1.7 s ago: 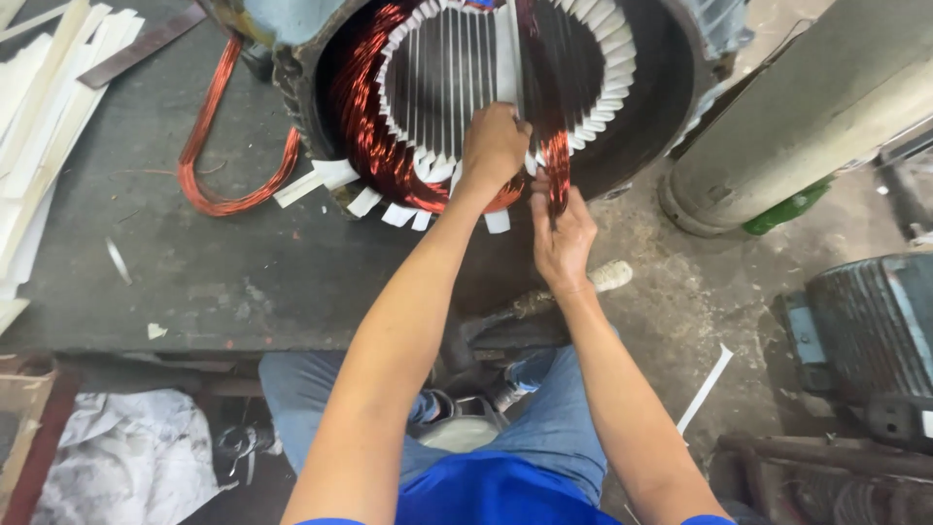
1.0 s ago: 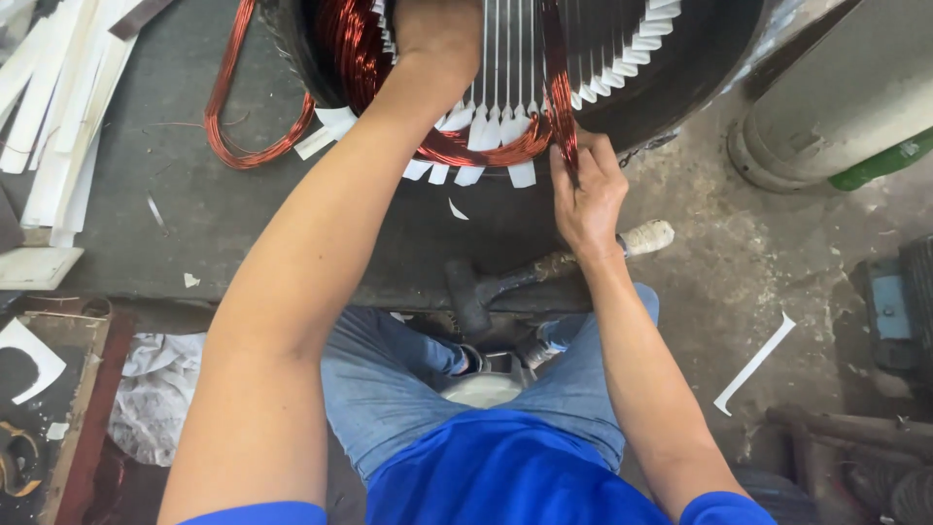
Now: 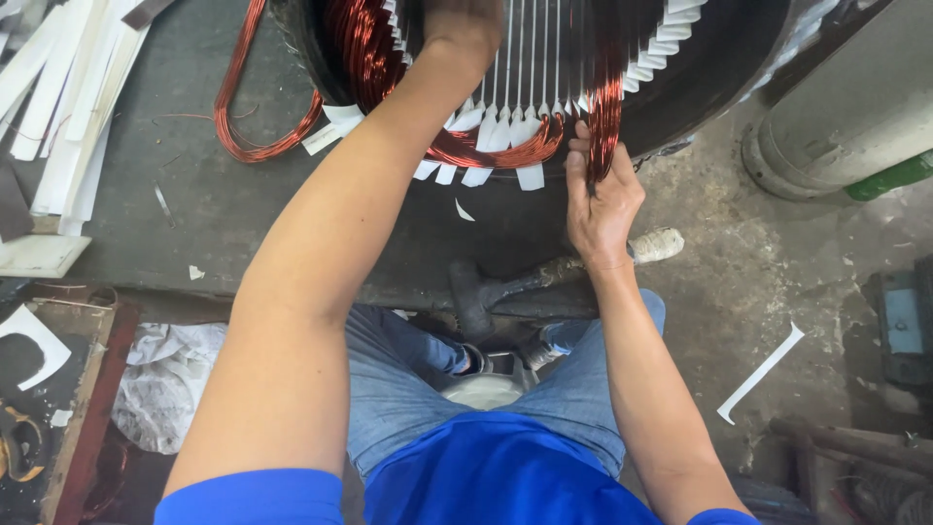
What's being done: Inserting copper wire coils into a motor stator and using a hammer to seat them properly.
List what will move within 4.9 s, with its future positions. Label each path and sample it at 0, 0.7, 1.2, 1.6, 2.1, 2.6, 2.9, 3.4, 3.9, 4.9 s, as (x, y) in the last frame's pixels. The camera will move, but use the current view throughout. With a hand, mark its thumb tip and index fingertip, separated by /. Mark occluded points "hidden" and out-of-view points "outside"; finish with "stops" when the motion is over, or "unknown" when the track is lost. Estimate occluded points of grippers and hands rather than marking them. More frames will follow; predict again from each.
copper wire coil: (605, 99) (584, 94) (588, 102) (595, 107) (567, 112) (543, 114) (524, 121) (487, 131) (474, 141) (478, 138)
left hand: (423, 87)/(420, 93) (413, 95)/(402, 96) (459, 54)/(439, 56) unknown
right hand: (580, 148)/(570, 142) (572, 150)/(568, 142) (575, 152)/(570, 144) (574, 155)/(568, 148) (567, 166)/(566, 167) (555, 170)/(562, 176) (554, 166)/(560, 174) (541, 169)/(553, 175) (536, 172)/(551, 178) (532, 168)/(547, 175)

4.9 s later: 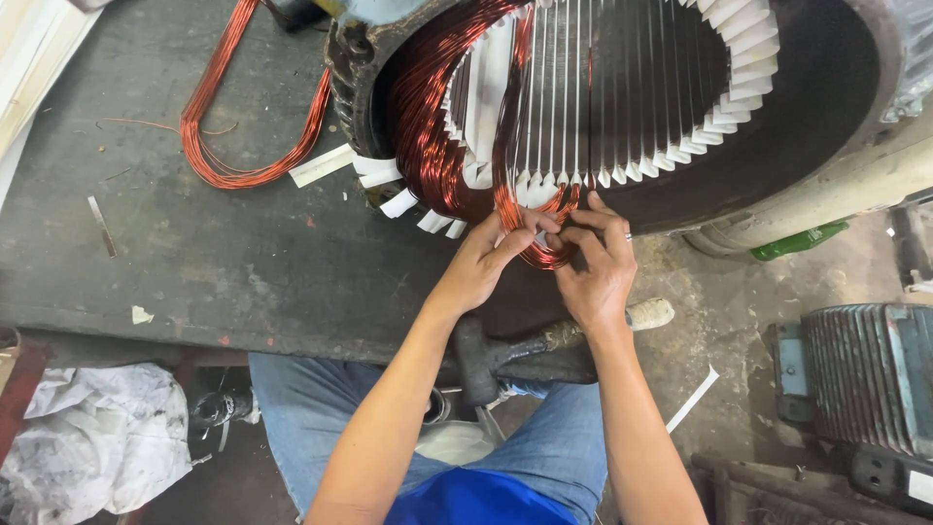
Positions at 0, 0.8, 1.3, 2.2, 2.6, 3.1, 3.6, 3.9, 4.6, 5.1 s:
copper wire coil: (504, 197) (517, 192) (531, 191) (530, 186) (512, 198) (505, 200) (504, 197) (504, 193) (520, 182) (489, 163)
left hand: (538, 235)/(543, 234) (550, 259)/(551, 228) (555, 262)/(557, 220) (555, 254)/(560, 220) (538, 240)/(549, 231) (543, 245)/(545, 232) (530, 234)/(542, 217) (542, 192)/(531, 196) (608, 195)/(531, 139) (549, 251)/(505, 198)
right hand: (549, 230)/(563, 238) (554, 228)/(565, 236) (553, 227)/(566, 238) (554, 220)/(565, 227) (609, 216)/(599, 182) (605, 214)/(589, 190) (554, 275)/(559, 235) (530, 249)/(558, 252) (529, 247)/(557, 260) (515, 214)/(537, 233)

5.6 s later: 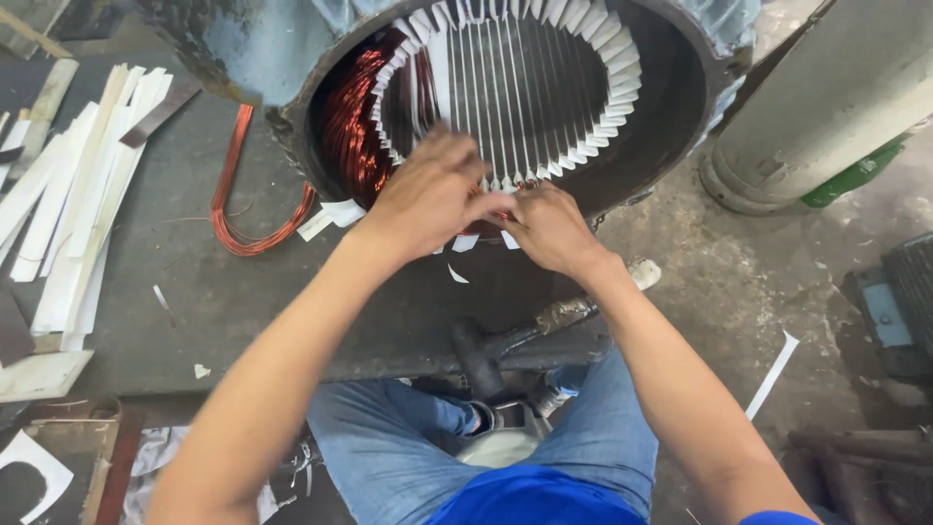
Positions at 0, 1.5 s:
copper wire coil: (449, 172) (483, 184)
left hand: (504, 200)/(477, 172) (454, 99)/(475, 116)

